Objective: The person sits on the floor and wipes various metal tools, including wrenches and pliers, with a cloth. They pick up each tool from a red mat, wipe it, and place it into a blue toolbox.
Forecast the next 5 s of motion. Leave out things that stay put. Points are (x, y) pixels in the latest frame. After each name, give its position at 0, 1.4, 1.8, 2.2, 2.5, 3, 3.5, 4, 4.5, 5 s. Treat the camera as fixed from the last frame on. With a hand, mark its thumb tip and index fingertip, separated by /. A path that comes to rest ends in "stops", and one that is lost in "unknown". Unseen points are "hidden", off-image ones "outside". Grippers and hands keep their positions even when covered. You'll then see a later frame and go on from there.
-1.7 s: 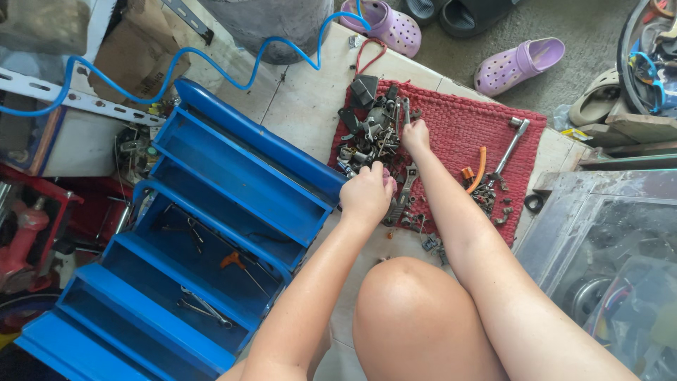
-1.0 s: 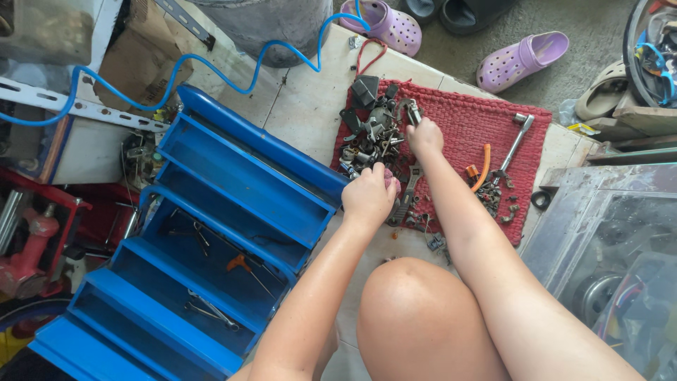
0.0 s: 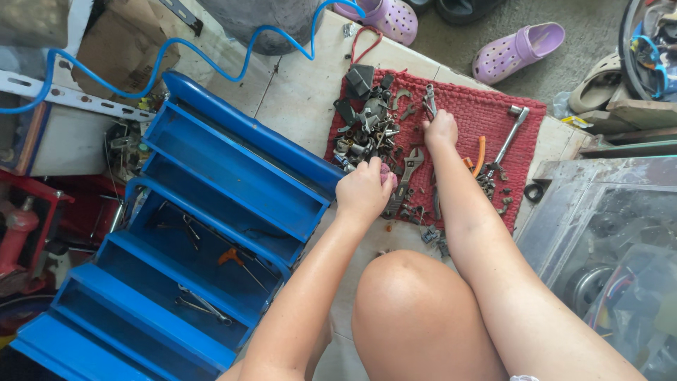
bunch of silver combination wrenches: (432, 104) (376, 154) outside outside outside outside outside outside outside outside
pink and grey cloth: (388, 178) (379, 239) outside outside outside outside outside outside outside (294, 372)
left hand: (392, 176)/(378, 170) (381, 185)/(378, 167) outside outside outside outside outside outside outside outside
right hand: (423, 124)/(437, 119) (394, 177)/(378, 173) (245, 363)/(239, 366) outside outside outside outside outside outside (256, 376)/(248, 370)

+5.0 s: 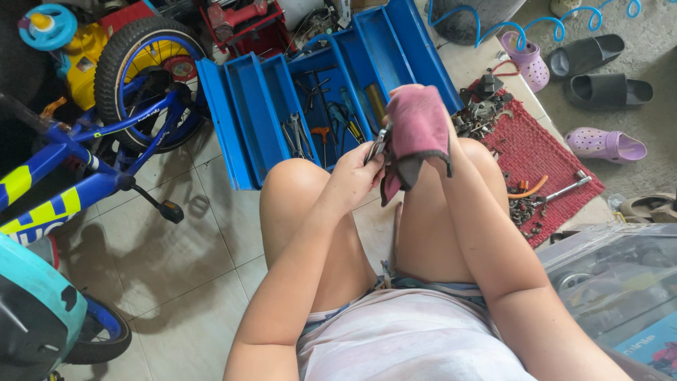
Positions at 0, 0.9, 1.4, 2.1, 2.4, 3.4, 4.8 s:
bunch of silver combination wrenches: (378, 146) (371, 105) (363, 139) (379, 124) (373, 139) (326, 115) (342, 114)
pink and grey cloth: (416, 135) (395, 146) (392, 149) (417, 127) (417, 147) (383, 174) (383, 168)
left hand: (384, 154)/(388, 162) (373, 133)/(379, 127) (369, 141)/(378, 135) (377, 141)/(383, 145) (372, 134)/(372, 147) (324, 110)/(334, 108) (351, 118)/(359, 118)
right hand: (398, 118)/(395, 114) (386, 120)/(382, 114) (388, 127)/(383, 98) (403, 96)/(397, 77) (382, 109)/(371, 108) (372, 141)/(366, 120) (377, 127)/(372, 119)

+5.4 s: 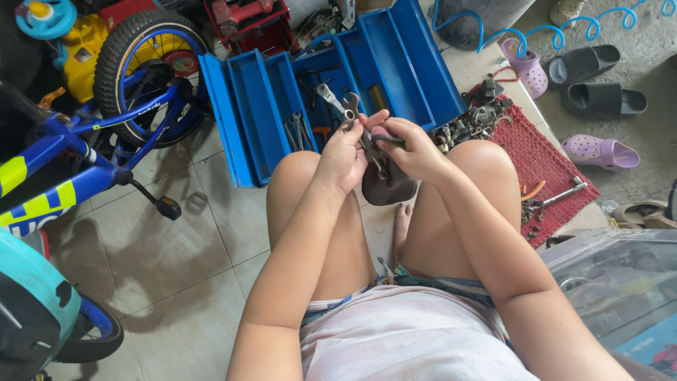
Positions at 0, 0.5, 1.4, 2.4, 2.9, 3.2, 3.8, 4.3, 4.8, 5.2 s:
bunch of silver combination wrenches: (351, 119) (345, 121) (347, 126) (352, 117) (344, 114) (342, 107) (380, 95) (367, 103) (288, 126) (297, 132)
pink and grey cloth: (387, 169) (379, 152) (400, 147) (380, 148) (399, 147) (376, 178) (385, 129) (406, 134) (393, 133) (389, 127)
left hand: (354, 117)/(361, 118) (350, 117)/(358, 118) (351, 114)/(360, 121) (366, 123)/(372, 121) (353, 116)/(361, 114) (353, 114)/(362, 113) (380, 144)/(372, 131) (373, 122)/(372, 125) (293, 119)/(299, 124) (308, 148)/(296, 141)
right hand: (377, 143)/(376, 133) (378, 154)/(376, 139) (405, 126)/(407, 112) (381, 142)/(385, 125) (410, 115)/(403, 118) (375, 162)/(369, 142) (379, 143)/(388, 123) (418, 105)/(409, 101) (401, 102)/(400, 100) (396, 105)/(396, 99)

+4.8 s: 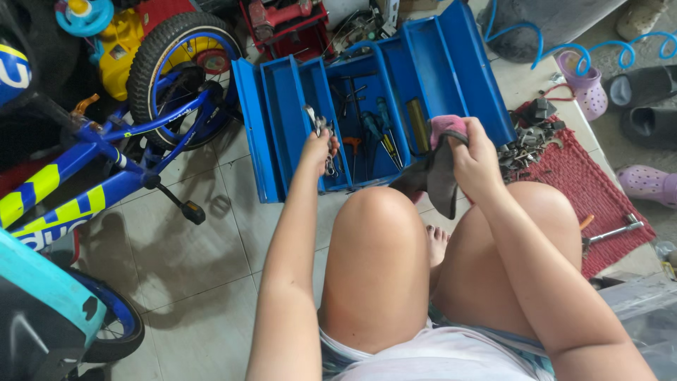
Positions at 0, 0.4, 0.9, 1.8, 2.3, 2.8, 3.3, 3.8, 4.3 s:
bunch of silver combination wrenches: (322, 135) (328, 137) (329, 149) stops
pink and grey cloth: (439, 164) (434, 156) (453, 150) (514, 191) (507, 187) (520, 152) (432, 170) (447, 217) (524, 165)
adjustable wrench with dark handle: hidden hidden hidden (526, 205) (529, 205) (553, 164) (434, 186) (428, 194) (436, 201)
left hand: (327, 129)/(333, 134) (339, 155)/(327, 146) (419, 112)/(424, 102) (526, 176)/(528, 167) (521, 181)/(513, 171) (535, 131)/(531, 131) (434, 173)/(440, 171) (434, 188)/(439, 179) (437, 208)/(438, 190)
right hand: (452, 133)/(450, 129) (445, 133)/(445, 126) (473, 121)/(469, 112) (529, 212)/(531, 216) (510, 205)/(523, 215) (555, 171)/(540, 167) (443, 210)/(429, 206) (450, 175)/(445, 165) (570, 155)/(573, 146)

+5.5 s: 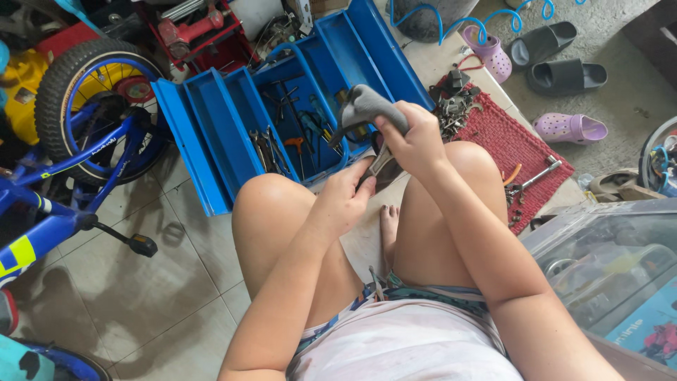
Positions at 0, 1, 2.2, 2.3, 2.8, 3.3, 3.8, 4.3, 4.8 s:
pink and grey cloth: (370, 119) (395, 108) (403, 100) (416, 106) (377, 145) (374, 142) (368, 178) (386, 134) (365, 193)
adjustable wrench with dark handle: (378, 164) (383, 143) (381, 126) (372, 126) (365, 106) (356, 103) (347, 105) (342, 129) (341, 118)
left hand: (374, 177)/(380, 161) (377, 165)/(377, 158) (380, 145)/(387, 135) (372, 142)/(380, 130) (358, 126)/(374, 110) (358, 124)/(369, 118) (351, 117)/(362, 112) (326, 116)/(348, 109) (331, 119)/(355, 109)
right hand: (379, 117)/(384, 114) (402, 116)/(402, 95) (396, 117)/(392, 122) (409, 115)/(393, 111) (385, 131)/(379, 130) (383, 133)/(373, 131) (371, 155)/(359, 146) (386, 135)/(386, 110) (362, 174)/(354, 160)

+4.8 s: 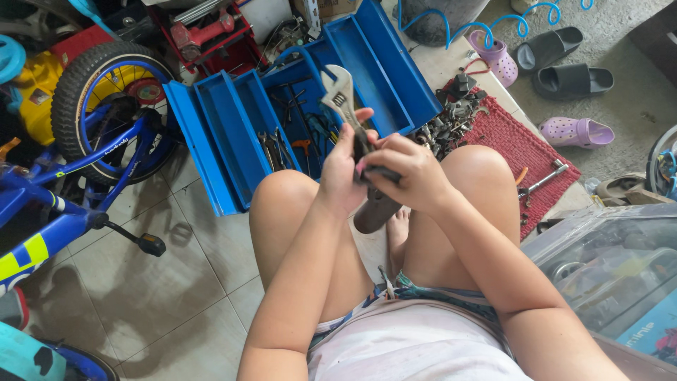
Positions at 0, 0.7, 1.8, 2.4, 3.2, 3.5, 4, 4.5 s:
pink and grey cloth: (376, 196) (392, 177) (391, 149) (394, 132) (398, 162) (411, 180) (417, 193) (399, 226)
adjustable wrench with dark handle: (352, 122) (370, 130) (368, 105) (379, 97) (390, 113) (411, 136) (406, 160) (406, 150)
left hand: (342, 122)/(367, 113) (358, 125)/(384, 119) (361, 106)/(385, 98) (372, 91)/(393, 88) (385, 110)/(409, 106) (406, 129)/(430, 127) (402, 144)/(428, 142) (403, 139)/(425, 132)
right hand: (373, 178)/(366, 164) (380, 146)/(380, 131) (389, 137)/(390, 127) (392, 125)/(395, 119) (398, 148)/(405, 143) (420, 153)/(422, 146) (426, 162)/(418, 157) (392, 215)/(406, 193)

